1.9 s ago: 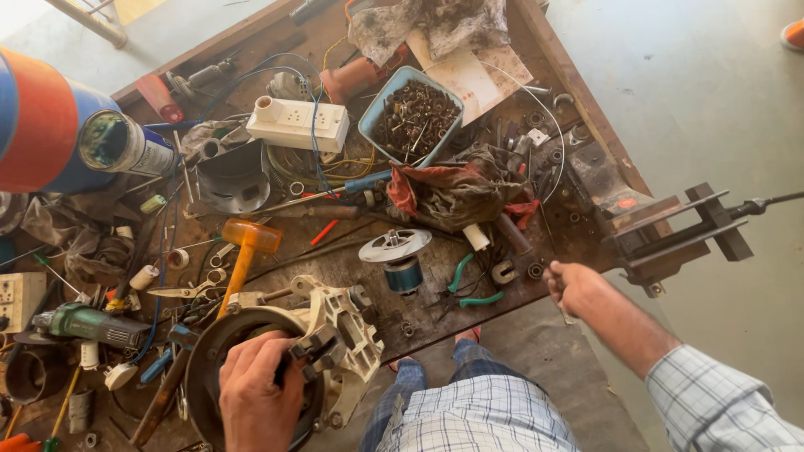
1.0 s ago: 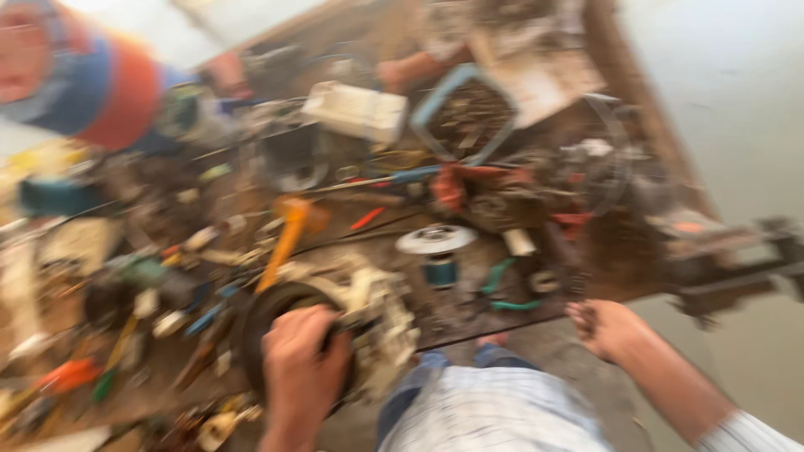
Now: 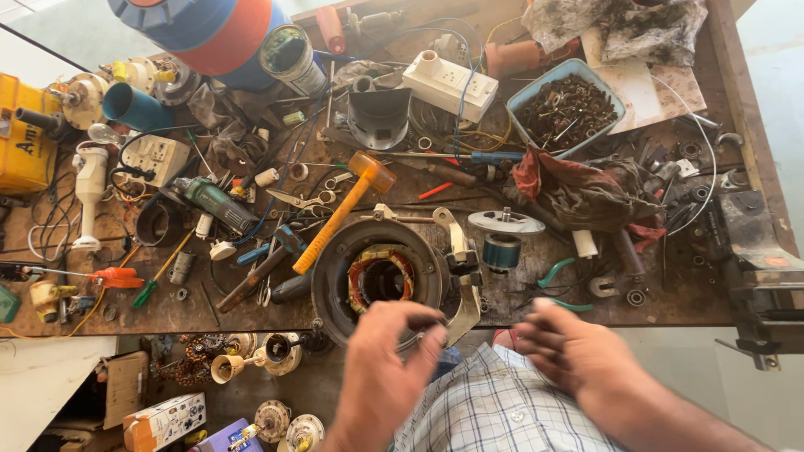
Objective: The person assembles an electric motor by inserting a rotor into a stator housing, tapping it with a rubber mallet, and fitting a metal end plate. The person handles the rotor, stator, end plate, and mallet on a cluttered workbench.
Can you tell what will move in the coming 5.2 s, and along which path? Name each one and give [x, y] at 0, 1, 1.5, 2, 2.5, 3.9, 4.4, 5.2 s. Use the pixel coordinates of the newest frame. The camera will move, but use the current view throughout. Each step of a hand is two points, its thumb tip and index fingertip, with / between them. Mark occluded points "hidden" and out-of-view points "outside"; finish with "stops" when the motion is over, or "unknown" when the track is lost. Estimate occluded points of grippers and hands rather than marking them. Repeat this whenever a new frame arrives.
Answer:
stator housing with copper windings and cream bracket: [389, 281] [373, 294] [384, 286] [379, 278] [387, 280] [381, 275] [382, 276] [392, 274]
left hand: [441, 336]/[434, 322] [375, 341]/[382, 326] [363, 345]/[349, 340] [367, 326]/[358, 310] [370, 331]/[347, 328] [365, 332]/[343, 324] [362, 325]/[347, 318] [388, 404]/[388, 404]
right hand: [548, 310]/[536, 326] [570, 334]/[559, 333] [600, 358]/[595, 361] [617, 318]/[612, 323] [643, 283]/[634, 289] [583, 330]/[574, 331] [569, 325]/[555, 329] [404, 399]/[402, 405]

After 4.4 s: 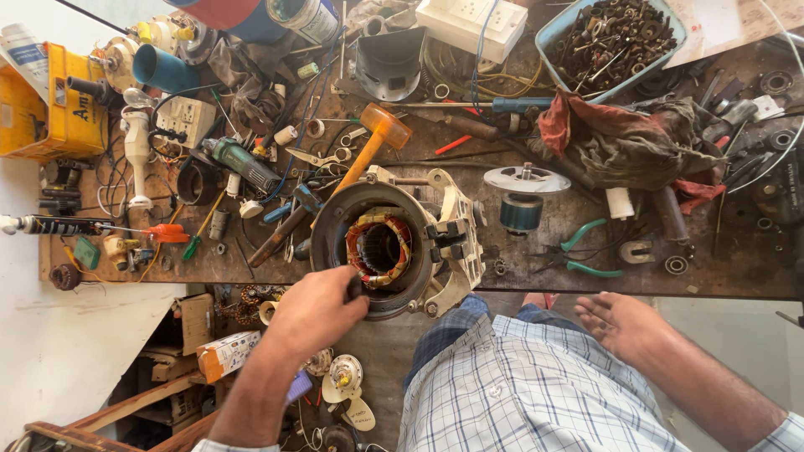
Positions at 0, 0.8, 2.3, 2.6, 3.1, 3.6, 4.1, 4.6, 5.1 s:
blue rotor with round metal end plate: [524, 192] [524, 192] [524, 192] [524, 192] [524, 192] [524, 192] [524, 192] [524, 192] [547, 171]
small metal ring part: hidden [400, 371] [368, 409] [382, 406] [441, 378] [602, 318] hidden hidden hidden
left hand: [362, 301]/[349, 292] [387, 377]/[388, 377] [347, 417]/[355, 407] [364, 412]/[374, 406] [423, 377]/[433, 376] [419, 324]/[414, 312] [424, 342]/[421, 327] [474, 329]/[466, 315] [423, 379]/[417, 365]
right hand: [604, 298]/[588, 302] [406, 372]/[407, 377] [381, 413]/[386, 403] [393, 405]/[390, 400] [455, 379]/[451, 380] [602, 312]/[595, 324] [726, 247]/[719, 248] [642, 209]/[631, 212] [582, 174]/[573, 169]

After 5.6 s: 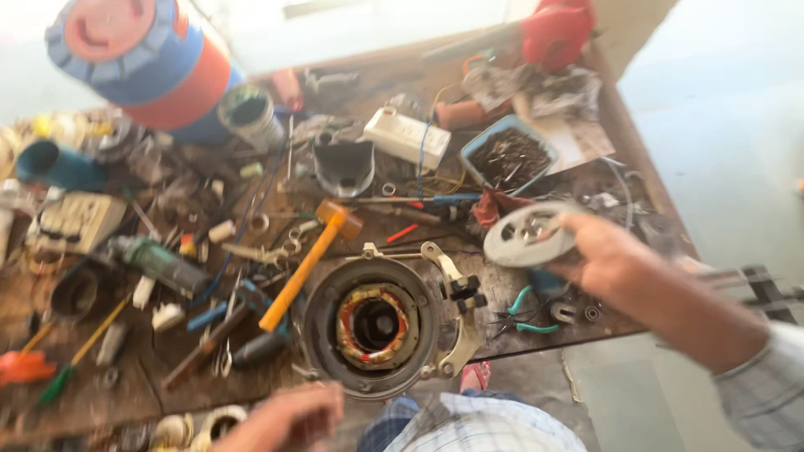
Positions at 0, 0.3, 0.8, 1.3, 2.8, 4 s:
blue rotor with round metal end plate: [533, 242] [470, 245] [129, 431] [242, 368] [314, 326] [322, 315]
left hand: [308, 384]/[306, 350] [358, 266]/[371, 202] [320, 331]/[326, 220] [335, 321]/[337, 262] [362, 314]/[361, 275] [367, 321]/[365, 288]
right hand: [555, 221]/[541, 216] [587, 161]/[563, 195] [434, 206]/[411, 225] [395, 242]/[374, 270] [417, 285]/[419, 304] [414, 290]/[409, 309]

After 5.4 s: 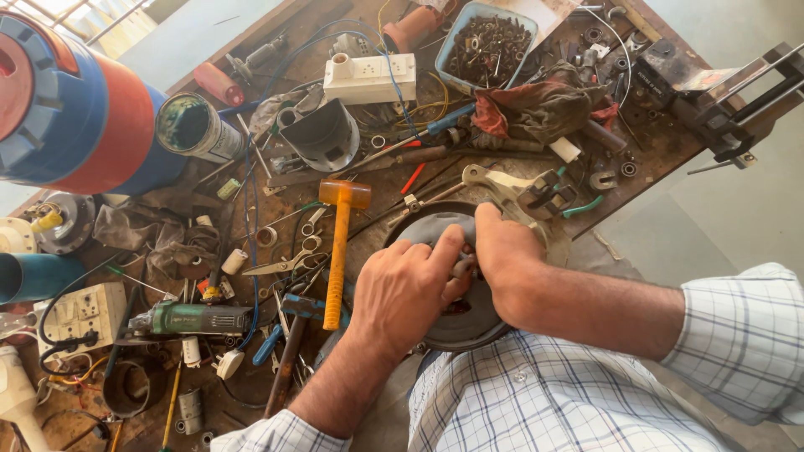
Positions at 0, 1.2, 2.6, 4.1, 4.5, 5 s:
left hand: [467, 274]/[452, 234] [475, 284]/[458, 246] [481, 262]/[450, 196] stops
right hand: [488, 216]/[477, 246] [503, 231]/[486, 253] [502, 269]/[495, 284] [504, 269]/[500, 282] stops

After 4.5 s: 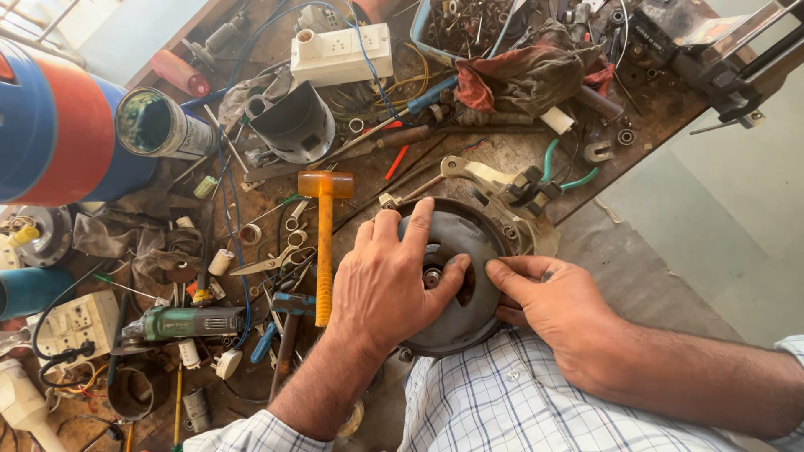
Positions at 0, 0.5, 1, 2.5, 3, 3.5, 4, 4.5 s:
blue rotor with round metal end plate: [437, 277] [438, 277] [437, 277] [440, 278] [440, 278] [408, 269] [230, 338] [259, 372]
left hand: [462, 263]/[420, 200] [462, 266]/[424, 197] [461, 266]/[426, 198] [462, 265]/[419, 206] [465, 264]/[420, 203] [416, 240]/[368, 174] [209, 305]/[160, 268] [251, 355]/[197, 320]
right hand: [494, 268]/[490, 272] [495, 269]/[490, 274] [494, 272]/[490, 278] [494, 266]/[492, 269] [496, 263]/[490, 269] [490, 213]/[466, 246] [720, 168]/[709, 177] [662, 233]/[650, 244]

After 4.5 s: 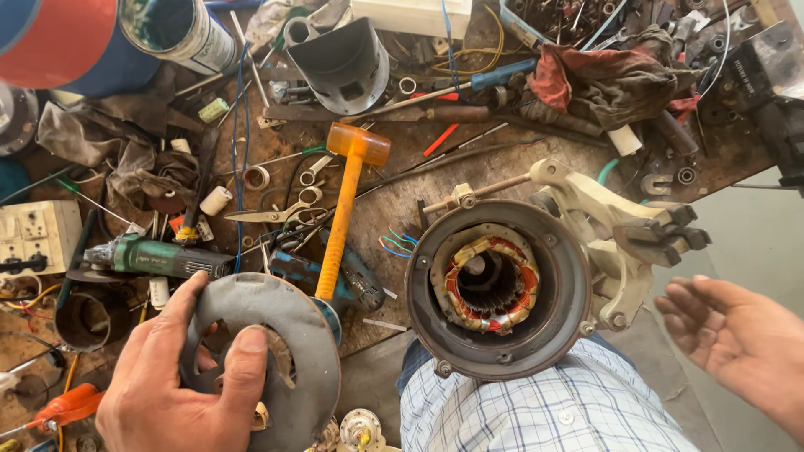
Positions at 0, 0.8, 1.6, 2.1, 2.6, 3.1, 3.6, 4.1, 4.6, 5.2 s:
blue rotor with round metal end plate: [264, 360] [294, 387] [371, 356] [413, 340] [369, 334] [254, 350] [257, 399] [278, 404] [295, 403] [296, 398]
left hand: [257, 340]/[193, 283] [218, 386]/[209, 305] [335, 330]/[291, 262] [396, 313]/[346, 246] [332, 307]/[283, 245] [171, 335]/[166, 284] [192, 391]/[172, 340] [229, 383]/[203, 335] [256, 379]/[228, 327] [255, 381]/[226, 329]
right hand: [704, 283]/[687, 291] [640, 316]/[624, 324] [648, 329]/[624, 334] [641, 328]/[616, 337] [650, 333]/[628, 338] [572, 298]/[550, 315] [473, 250]/[476, 261] [463, 241]/[469, 258] [465, 241]/[469, 257] [458, 299]/[453, 287]

